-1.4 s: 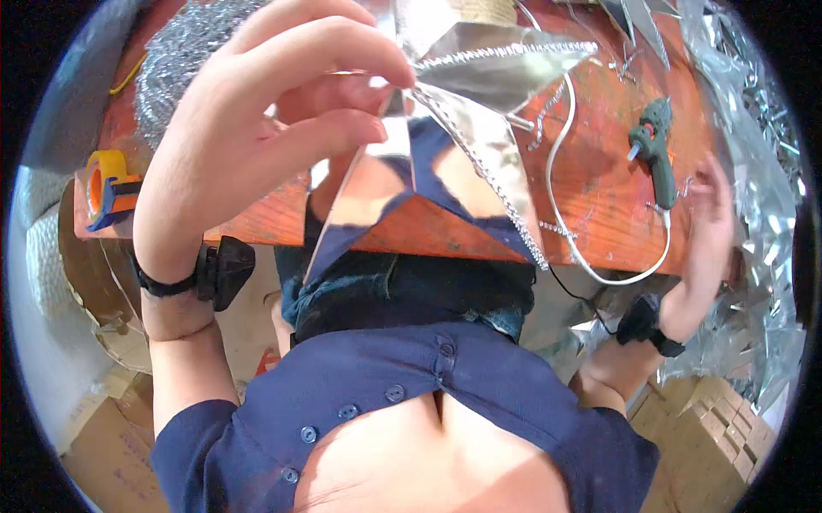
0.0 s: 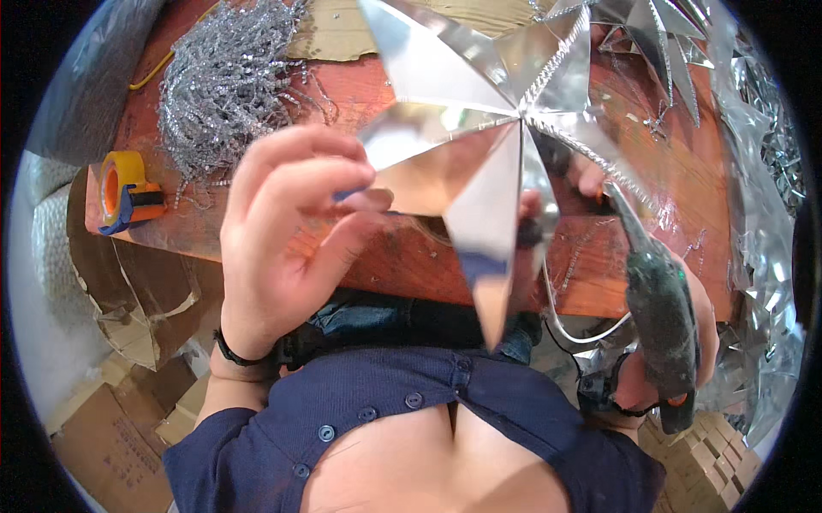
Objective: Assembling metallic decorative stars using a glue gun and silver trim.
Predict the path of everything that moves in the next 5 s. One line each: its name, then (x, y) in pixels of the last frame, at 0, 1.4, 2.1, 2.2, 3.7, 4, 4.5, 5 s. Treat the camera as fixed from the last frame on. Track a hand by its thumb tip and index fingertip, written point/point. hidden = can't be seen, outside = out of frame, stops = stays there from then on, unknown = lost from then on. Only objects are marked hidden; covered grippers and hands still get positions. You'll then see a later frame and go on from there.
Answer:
silver metallic star: (514, 126) (511, 172) hidden hidden (505, 170) (508, 170) (508, 171) (495, 163)
dark green glue gun: (659, 308) (602, 290) (607, 290) (605, 288) (606, 299) (608, 300) (631, 348) (614, 341)
left hand: (383, 214)/(365, 170) (395, 307)/(355, 239) unknown
right hand: (588, 397)/(648, 287) (566, 404)/(618, 270) (560, 397)/(614, 277) (559, 397)/(614, 278) (562, 399)/(608, 289) (564, 401)/(613, 289) (598, 416)/(634, 324) (585, 395)/(626, 321)

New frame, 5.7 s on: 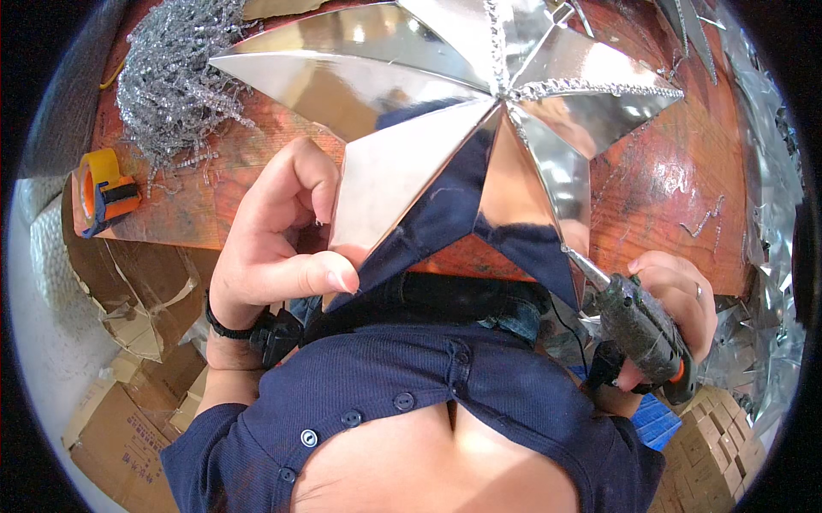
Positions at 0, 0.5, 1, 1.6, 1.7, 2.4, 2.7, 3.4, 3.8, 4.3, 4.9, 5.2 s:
silver metallic star: (488, 103) (485, 101) (463, 75) (441, 56) (440, 58) (441, 74) (445, 78) (446, 86) (444, 87) (445, 93) (440, 101) (440, 101)
dark green glue gun: (638, 327) (639, 326) (674, 335) (631, 335) (626, 332) (613, 323) (615, 319) (617, 320) (611, 325) (618, 321) (610, 320) (612, 324)
left hand: (372, 276)/(311, 203) (370, 275)/(314, 204) (331, 216)/(279, 177) (296, 173)/(267, 153) (294, 170)/(266, 153) (285, 182)/(264, 155) (284, 180)/(263, 157) (285, 181)/(267, 160) (279, 173)/(268, 154) (289, 182)/(269, 161) stops
right hand: (595, 400)/(649, 296) (594, 403)/(648, 297) (627, 384)/(654, 292) (588, 410)/(635, 309) (582, 392)/(630, 307) (580, 368)/(625, 304) (594, 338)/(625, 300) (582, 372)/(626, 299) (578, 376)/(625, 301) (581, 373)/(628, 297) (581, 374)/(624, 298) (585, 385)/(625, 303)

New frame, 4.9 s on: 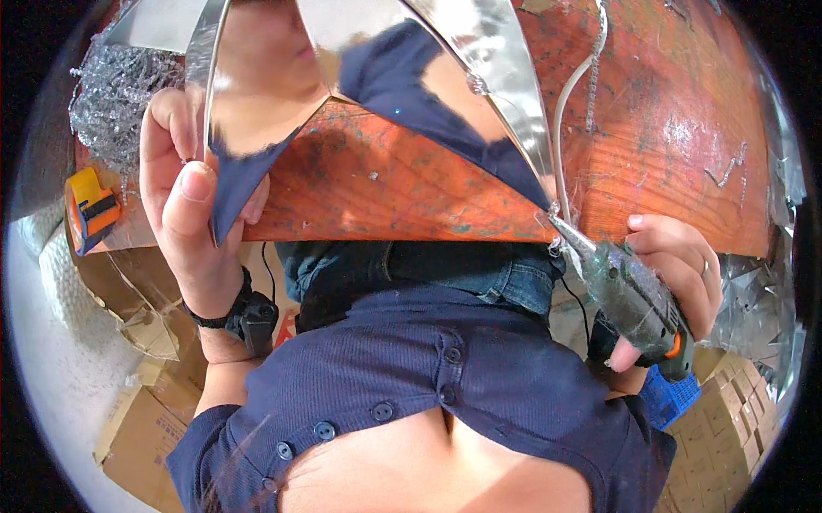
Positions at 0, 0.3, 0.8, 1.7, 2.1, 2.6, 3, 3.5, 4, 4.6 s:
silver metallic star: (339, 23) (342, 24) (335, 30) outside outside stops
dark green glue gun: (631, 295) (633, 300) (635, 294) (766, 153) (718, 89) stops
left hand: (192, 166)/(197, 147) (194, 163)/(195, 146) (192, 163)/(194, 150) (279, 165)/(229, 154) (145, 124)/(122, 116) (131, 110)/(129, 92) unknown
right hand: (596, 359)/(647, 263) (601, 372)/(649, 269) (594, 371)/(648, 261) (747, 174)/(752, 153) (743, 130)/(745, 126) unknown

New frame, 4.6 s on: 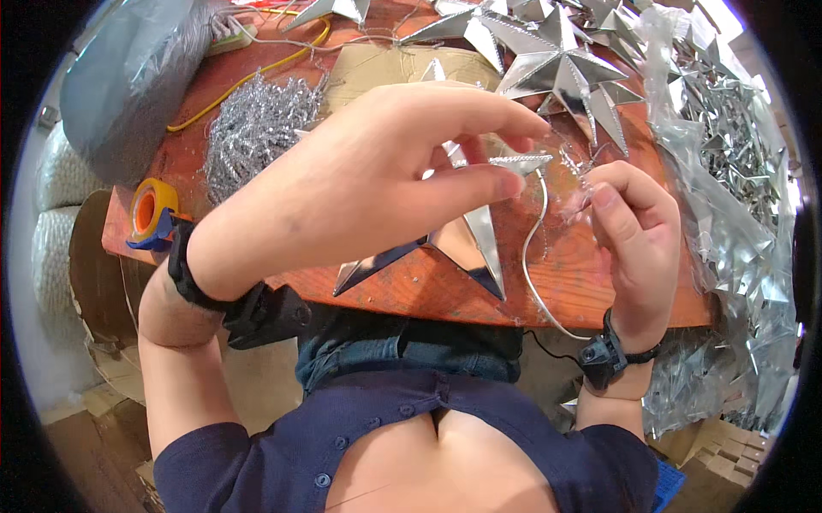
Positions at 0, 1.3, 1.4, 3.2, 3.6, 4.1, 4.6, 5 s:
silver metallic star: (460, 231) (460, 231) (460, 231) (460, 231) (460, 231) (439, 169) stops
silver beaded trim strand: (574, 173) (483, 199) (484, 199) (462, 205) (460, 209) (467, 215) stops
left hand: (501, 181)/(540, 140) (463, 181)/(478, 153) (464, 180)/(476, 154) (441, 178)/(440, 168) (444, 169)/(447, 154) (405, 216)/(428, 188) (400, 222)/(427, 195) (384, 215)/(430, 196)
right hand: (601, 189)/(581, 196) (501, 224)/(504, 222) (503, 221)/(505, 219) (488, 221)/(463, 193) (487, 225)/(458, 192) (488, 229)/(467, 192) stops

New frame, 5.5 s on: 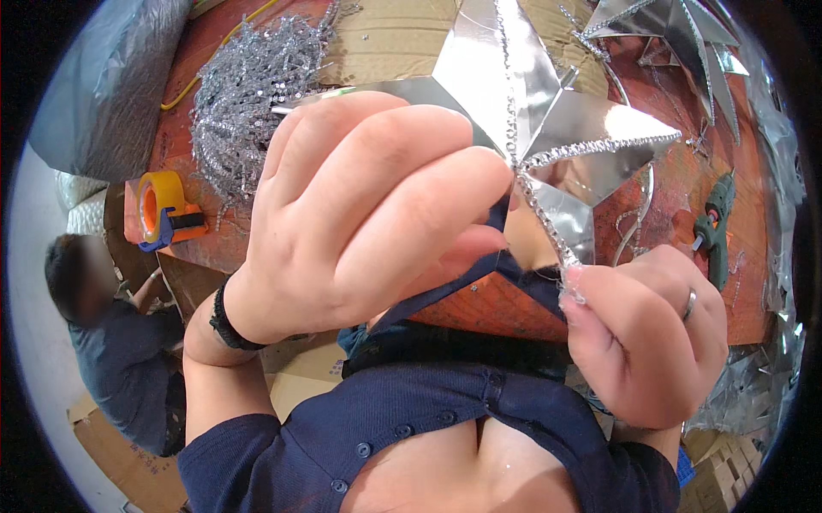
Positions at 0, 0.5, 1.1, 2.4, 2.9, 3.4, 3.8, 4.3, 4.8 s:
silver metallic star: (520, 164) (510, 168) (511, 166) (511, 156) (508, 154) (506, 151) (506, 153) (522, 167) (528, 192)
silver beaded trim strand: (550, 231) (558, 243) (561, 247) (543, 235) (542, 235) (539, 230) (540, 232) (553, 252) (552, 255)
left hand: (482, 234)/(482, 162) (456, 216)/(503, 199) (459, 220)/(494, 190) (464, 202)/(487, 163) (455, 201)/(487, 163) (451, 197)/(481, 165) (455, 203)/(482, 169) (432, 176)/(468, 153) (475, 191)/(514, 166)
right hand: (583, 297)/(580, 276) (593, 321)/(608, 287) (605, 333)/(606, 300) (585, 350)/(579, 303) (581, 345)/(574, 304) (588, 339)/(577, 292) (581, 333)/(572, 297) (572, 362)/(595, 350) (577, 376)/(598, 366)

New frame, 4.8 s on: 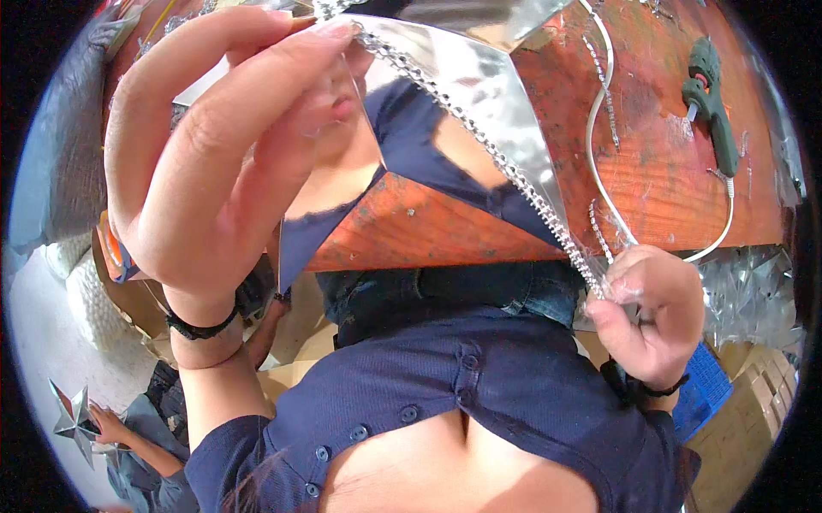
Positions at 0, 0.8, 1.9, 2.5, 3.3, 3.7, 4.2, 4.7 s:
silver metallic star: (392, 58) (384, 63) (386, 64) (382, 60) (391, 67) (413, 80) (419, 86) (390, 73)
silver beaded trim strand: (485, 144) (474, 142) (465, 142) (462, 142) (481, 149) (509, 151) (510, 153) (495, 144)
left hand: (327, 88)/(358, 35) (283, 89)/(299, 33) (278, 85)/(294, 33) (276, 81)/(293, 29) (295, 85)/(323, 24) (275, 47)/(284, 3) (270, 66)/(286, 20) unknown
right hand: (583, 309)/(605, 292) (566, 287)/(594, 265) (565, 271)/(573, 260) (567, 235)/(563, 229) (584, 269)/(584, 257) (580, 260)/(587, 246) (574, 259)/(587, 243) (569, 284)/(574, 241)

